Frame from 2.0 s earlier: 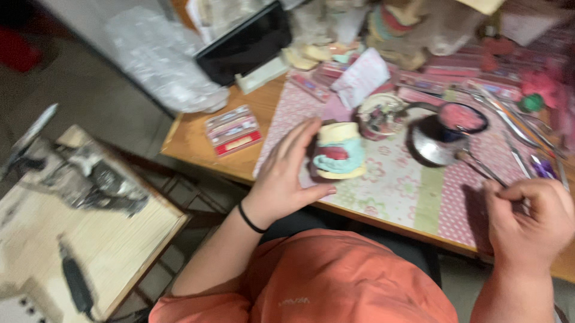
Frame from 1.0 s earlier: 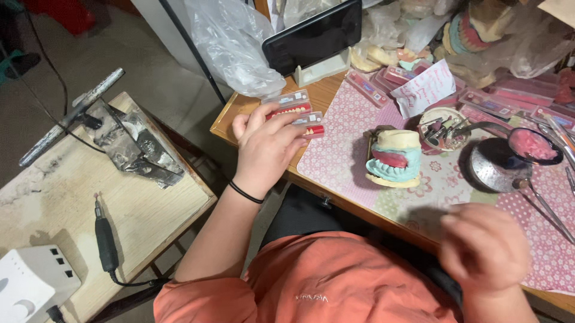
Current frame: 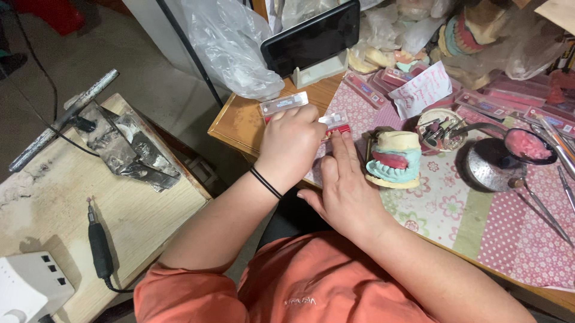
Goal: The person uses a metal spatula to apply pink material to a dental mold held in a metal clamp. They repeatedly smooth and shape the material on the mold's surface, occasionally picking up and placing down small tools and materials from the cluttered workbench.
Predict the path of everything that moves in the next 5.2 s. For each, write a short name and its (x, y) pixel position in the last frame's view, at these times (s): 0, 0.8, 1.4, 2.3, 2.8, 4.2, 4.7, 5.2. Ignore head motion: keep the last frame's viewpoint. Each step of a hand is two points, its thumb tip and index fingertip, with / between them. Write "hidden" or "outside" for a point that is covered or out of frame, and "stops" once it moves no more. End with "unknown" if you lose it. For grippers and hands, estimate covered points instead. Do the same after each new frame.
dental mold in hinged metal clamp: (394, 160) (394, 160) (394, 160) (394, 160) (405, 171) (427, 188) stops
metal wax spatula: (546, 213) (546, 213) (546, 213) (540, 202) (565, 253) outside (572, 185) (572, 182)
red case of front denture teeth: (335, 127) (343, 126) (349, 122) stops
small cup of dental burs: (441, 132) (441, 132) (441, 132) (441, 132) (441, 132) (441, 132) (458, 135) (459, 135)
left hand: (322, 136)/(314, 138) (324, 135)/(321, 139) (328, 131)/(326, 130) (406, 160)/(423, 117) (430, 164)/(435, 141) (462, 187)/(468, 150) (456, 164)/(484, 115) (442, 157)/(468, 118)
right hand: (301, 193)/(328, 168) (301, 200)/(330, 167) (359, 233)/(368, 229) (567, 232)/(557, 225) (542, 235)/(558, 228) outside (506, 204)/(555, 187) (508, 199)/(554, 190)

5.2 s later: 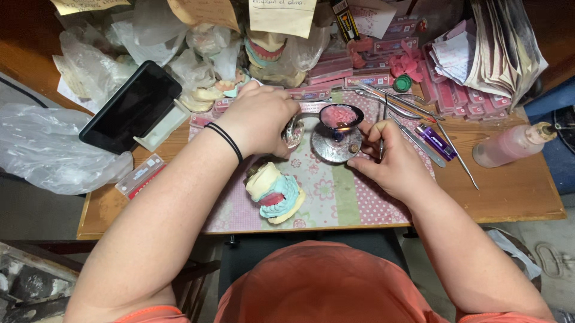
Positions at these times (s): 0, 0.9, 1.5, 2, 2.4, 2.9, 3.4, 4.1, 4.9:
dental mold in hinged metal clamp: (274, 193) (274, 193) (277, 189) (284, 191) (284, 189) (287, 190) (289, 190) (269, 184) (294, 179)
metal wax spatula: (383, 130) (409, 140) (376, 156) (324, 185) (322, 185) (315, 186) (315, 192) (363, 193) (375, 160)
small cup of dental burs: (293, 131) (282, 123) stops
left hand: (286, 157)/(290, 116) (266, 181)/(276, 142) (261, 188)/(268, 154) (270, 191)/(275, 160) (266, 187)/(272, 158) (288, 196)/(287, 160) (290, 193)/(286, 161) (263, 166)/(247, 140) (295, 168)/(277, 135)
right hand: (352, 165)/(375, 142) (405, 141)/(396, 137) (383, 149)/(371, 151) (297, 211)/(320, 206) (296, 209)/(323, 207) (283, 216)/(316, 203) (287, 212)/(319, 206) (359, 198)/(355, 159) (382, 158)/(367, 155)

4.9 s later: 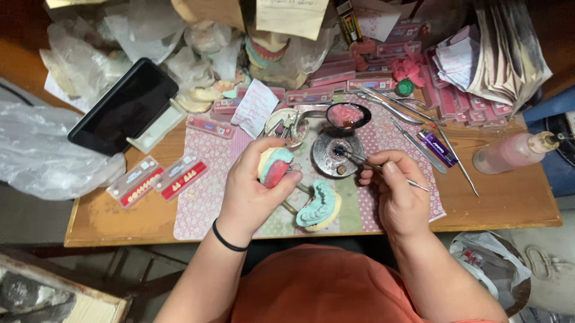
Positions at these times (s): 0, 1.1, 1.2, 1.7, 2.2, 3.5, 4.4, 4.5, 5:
metal wax spatula: (385, 170) (385, 166) (385, 165) (385, 165) (384, 166) (349, 199) (335, 211) (333, 211) (355, 179)
left hand: (299, 176)/(281, 141) (293, 181)/(276, 141) (295, 181)/(276, 139) (304, 176)/(294, 136) (302, 170)/(295, 133) (298, 179)/(297, 143) stops
right hand: (388, 166)/(372, 162) (391, 164)/(381, 160) (391, 164)/(382, 160) (390, 163)/(382, 156) (393, 165)/(379, 157) (338, 195)/(326, 196) (319, 204)/(307, 206) (317, 205)/(306, 208) (331, 165)/(317, 172)

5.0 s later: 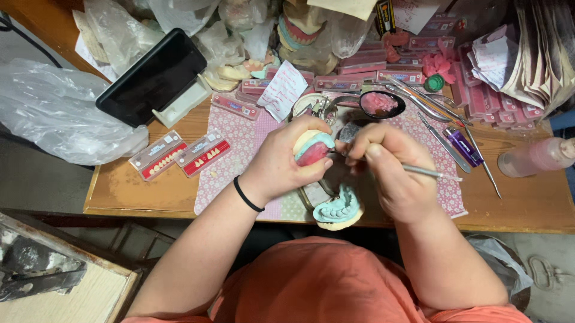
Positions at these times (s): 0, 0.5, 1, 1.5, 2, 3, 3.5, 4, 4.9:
metal wax spatula: (395, 166) (369, 182) (360, 188) (355, 188) (353, 187) (358, 190) (354, 198) (348, 162) (365, 160)
right hand: (372, 149)/(355, 157) (358, 174)/(354, 168) (345, 178)/(342, 175) (341, 181)/(339, 177) (334, 180)/(333, 178) (343, 178)/(341, 173) (333, 185)/(327, 177) (327, 157)/(339, 159) (353, 155)/(358, 163)

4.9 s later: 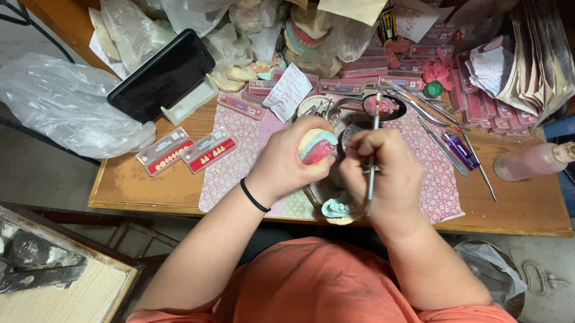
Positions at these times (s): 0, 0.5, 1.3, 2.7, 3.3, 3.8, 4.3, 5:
dental mold in hinged metal clamp: (323, 170) (330, 173) (332, 172) (322, 178) (326, 182) (327, 178) (324, 174) (324, 174)
metal wax spatula: (373, 153) (460, 111) (472, 111) (415, 163) stops
plastic torch bottle with pink liquid: (534, 161) (534, 161) (534, 161) (534, 161) (545, 161) (477, 182) (382, 196) (385, 196)
left hand: (331, 157)/(332, 124) (330, 163)/(333, 133) (328, 167)/(321, 131) (354, 181)/(370, 164) (355, 180)/(370, 178) (363, 180)/(371, 168) (359, 182)/(373, 166) (359, 183)/(373, 166)
right hand: (358, 151)/(364, 159) (422, 97)/(446, 92) (446, 103)/(461, 70) (452, 159)/(450, 172) (517, 168)/outside (457, 191)/(518, 175) (365, 215)/(395, 180) (372, 207)/(401, 179)

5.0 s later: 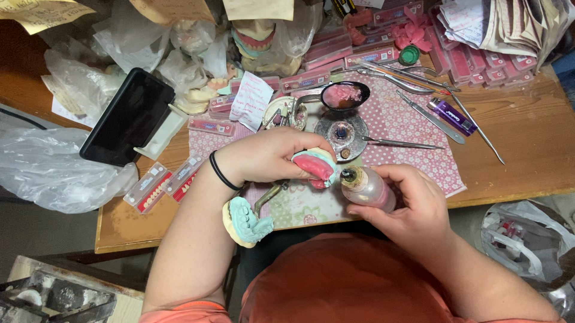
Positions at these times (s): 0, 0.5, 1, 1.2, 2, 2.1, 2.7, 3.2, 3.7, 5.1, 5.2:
plastic torch bottle with pink liquid: (367, 188) (367, 189) (501, 131) (539, 123) stops
flat metal scalpel: (433, 119) (433, 119) (433, 119) (433, 119) (433, 119) (433, 119) (420, 109) (401, 140) (328, 185) stops
left hand: (325, 185)/(339, 164) (323, 187)/(338, 164) (320, 182)/(338, 164) (322, 179)/(334, 171) (323, 179)/(335, 174) (322, 186)/(336, 167) (323, 186)/(339, 167) (316, 184)/(333, 176) (316, 196)/(330, 185) (317, 191)/(327, 184) (316, 190)/(329, 183)
right hand: (349, 205)/(373, 170) (353, 206)/(373, 172) (483, 151)/(525, 117) (519, 137)/(561, 112) (440, 126)/(445, 132) (441, 119)/(438, 123) (441, 122)/(442, 115) (413, 152)/(387, 132) (339, 199)/(367, 184) stops

